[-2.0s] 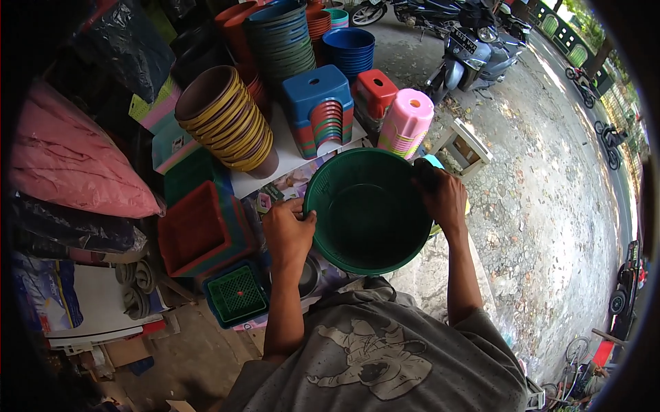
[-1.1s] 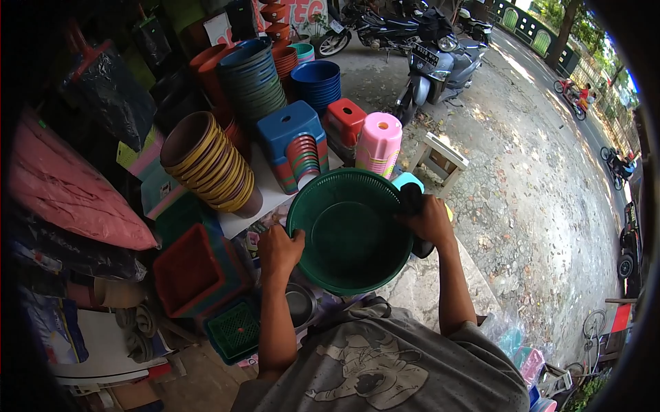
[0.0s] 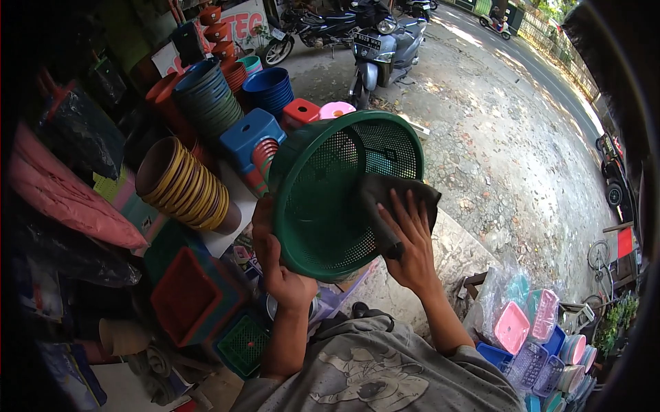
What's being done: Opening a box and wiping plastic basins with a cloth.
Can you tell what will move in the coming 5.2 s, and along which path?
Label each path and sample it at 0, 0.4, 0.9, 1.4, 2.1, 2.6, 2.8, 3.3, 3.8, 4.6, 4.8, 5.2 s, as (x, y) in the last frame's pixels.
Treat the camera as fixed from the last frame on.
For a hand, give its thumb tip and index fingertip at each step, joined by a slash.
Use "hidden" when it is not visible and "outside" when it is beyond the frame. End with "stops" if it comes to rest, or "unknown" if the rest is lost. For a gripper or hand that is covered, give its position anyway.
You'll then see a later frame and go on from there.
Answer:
dark grey cloth: (397, 206) (378, 294) (375, 310) (394, 301) (411, 267) (410, 266) (405, 284) (385, 327) (383, 303) (395, 289) (406, 263) (406, 289)
green perforated plastic basin: (345, 196) (394, 229) (413, 277) (415, 286) (416, 302) (400, 306) (400, 306) (399, 299) (389, 315) (387, 305) stops
left hand: (264, 236)/(281, 213) (352, 303)/(355, 273) (334, 281)/(351, 260) (379, 280)/(379, 291) (378, 285)/(382, 290) (364, 295)/(362, 305) (375, 305)/(368, 311) (355, 279)/(352, 288) (359, 283)/(354, 279) (364, 305)/(371, 298) (371, 310)/(371, 318) (369, 310)/(371, 314)
right hand: (386, 238)/(387, 204) (362, 310)/(348, 273) (362, 348)/(359, 308) (372, 313)/(384, 291) (401, 273)/(407, 261) (395, 288)/(404, 259) (376, 296)/(391, 269) (365, 338)/(372, 325) (381, 315)/(392, 307) (369, 310)/(386, 280) (395, 273)/(402, 256) (385, 319)/(392, 285)

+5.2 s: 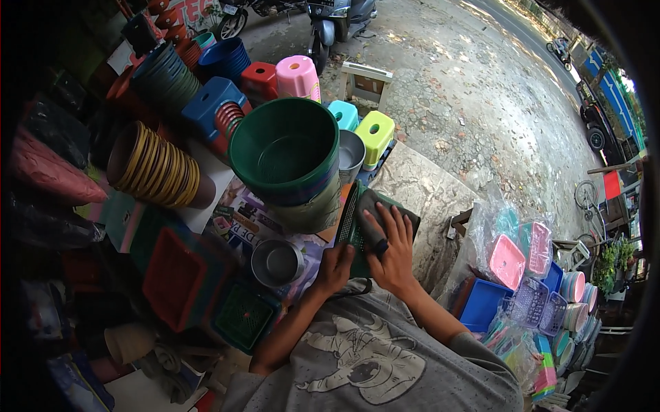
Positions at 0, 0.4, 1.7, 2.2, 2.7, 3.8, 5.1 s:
dark grey cloth: (384, 217) (423, 181) hidden (402, 255) (310, 255) (273, 219) (281, 250)
green perforated plastic basin: (366, 235) (380, 224) (389, 217) (325, 266) (243, 260) (236, 220) (232, 227)
left hand: (350, 247)/(353, 253) (352, 243)/(354, 231) (411, 268)/(408, 247) (355, 307)/(365, 287) (274, 292)/(278, 282) (254, 243)/(246, 241) (256, 255)/(254, 250)
right hand: (368, 254)/(367, 214) (435, 184)/(415, 188) (439, 215)/(420, 215) (389, 232)/(391, 237) (285, 239)/(290, 237) (259, 210)/(269, 208) (278, 263)/(280, 252)

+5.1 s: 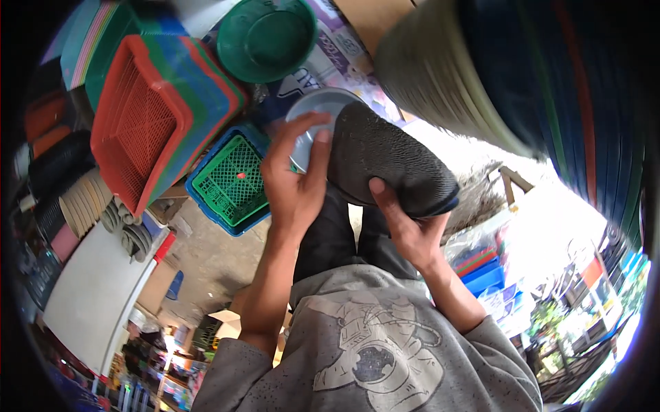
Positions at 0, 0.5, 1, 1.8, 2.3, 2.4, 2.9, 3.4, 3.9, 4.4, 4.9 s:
dark grey cloth: (390, 160) (587, 229) (628, 161) hidden (579, 365) (568, 338) (558, 357) (516, 297) (525, 361) (546, 290) hidden
green perforated plastic basin: hidden hidden hidden hidden hidden hidden (545, 344) (534, 358) (514, 326) (506, 354) (510, 363)
right hand: (375, 186)/(386, 159) (602, 244)/(595, 233) unknown

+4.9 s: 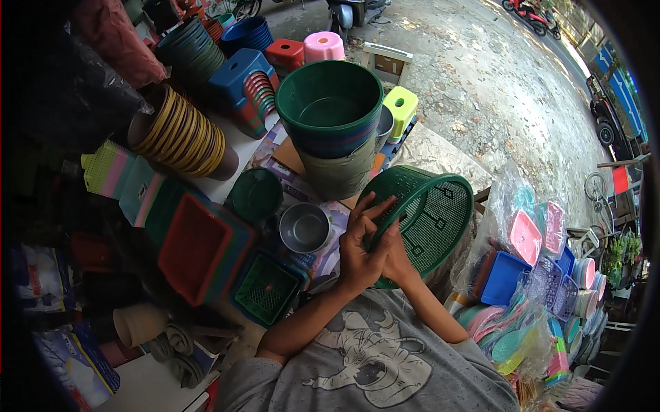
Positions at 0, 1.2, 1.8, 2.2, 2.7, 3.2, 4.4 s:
dark grey cloth: hidden (425, 215) (387, 220) (430, 184) (393, 212) (343, 206) (298, 177)
green perforated plastic basin: (418, 222) (394, 239) (390, 222) (380, 228) (325, 237) (296, 243) (255, 192)
left hand: (392, 229)/(379, 238) (399, 248)/(386, 245) (372, 229)/(377, 237) (365, 242)/(366, 238) (282, 258)/(295, 244) (316, 271)/(314, 263) (273, 212)/(277, 209)
right hand: (363, 240)/(368, 207) (423, 238)/(422, 220) (377, 250)/(383, 216) (437, 176)/(421, 179) (397, 216)/(373, 224) (337, 211)/(331, 214) (286, 174)/(293, 170)

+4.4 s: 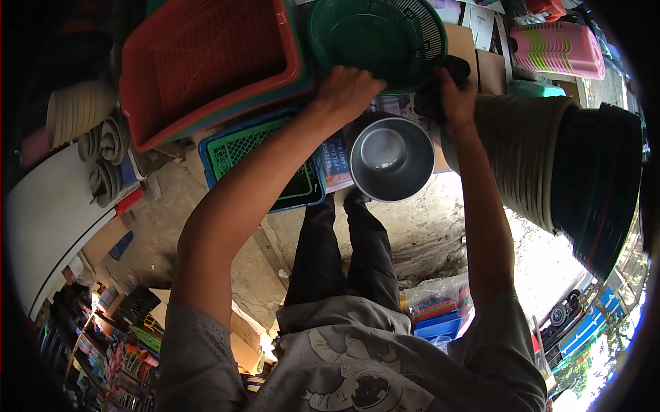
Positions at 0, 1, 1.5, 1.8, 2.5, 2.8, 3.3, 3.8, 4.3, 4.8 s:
dark grey cloth: (441, 88) (425, 155) (596, 285) (596, 230) (594, 214) (612, 255) (570, 357) (512, 361) (536, 382) (551, 320)
green perforated plastic basin: (622, 191) (622, 191) (622, 191) (607, 169) (599, 149) hidden (610, 345) (562, 349) (534, 340) (531, 369)
left hand: (371, 89)/(377, 89) (421, 82)/(416, 62) unknown
right hand: (438, 70)/(442, 71) (419, 161)/(421, 145) (601, 291)/(605, 270) (609, 234)/(600, 218) (602, 205)/(593, 205) (620, 255)/(616, 239) (565, 355)/(585, 355) (496, 368)/(528, 345) (495, 398)/(547, 378) (530, 316)/(563, 328)

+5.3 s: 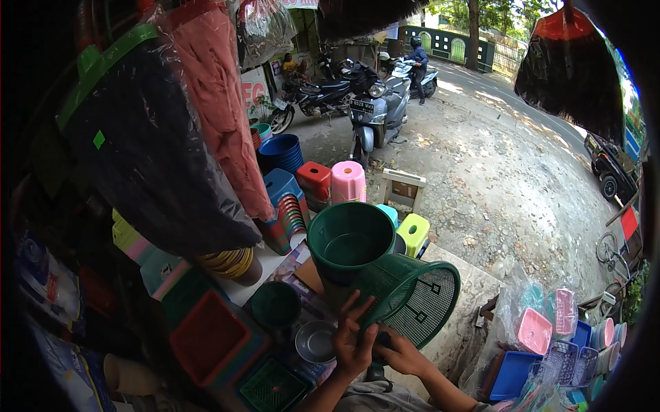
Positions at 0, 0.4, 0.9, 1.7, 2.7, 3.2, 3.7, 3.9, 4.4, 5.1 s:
dark grey cloth: (382, 338) (406, 298) (404, 321) (411, 312) (419, 352) (408, 340) (418, 304) (413, 328) (448, 286) (429, 333)
green perforated plastic basin: (406, 302) (406, 303) (425, 326) (407, 324) (401, 358) (396, 349) (398, 339) (394, 348) (407, 331) (415, 302)
left hand: (375, 325)/(363, 332) (357, 317)/(359, 303) (379, 327)/(381, 315) (373, 329)/(364, 338) (399, 361)/(390, 357) (376, 344)/(377, 358) (382, 351)/(376, 365) (374, 345)/(377, 359) (377, 348)/(379, 343) (406, 318)/(408, 312)
right hand: (372, 347)/(370, 324) (408, 325)/(401, 293) (412, 320)/(398, 307) (408, 326)/(412, 302) (414, 368)/(409, 352) (411, 371)/(393, 344) (408, 311)/(411, 299) (385, 342)/(397, 315) (460, 282)/(445, 288) (413, 353)/(428, 327)

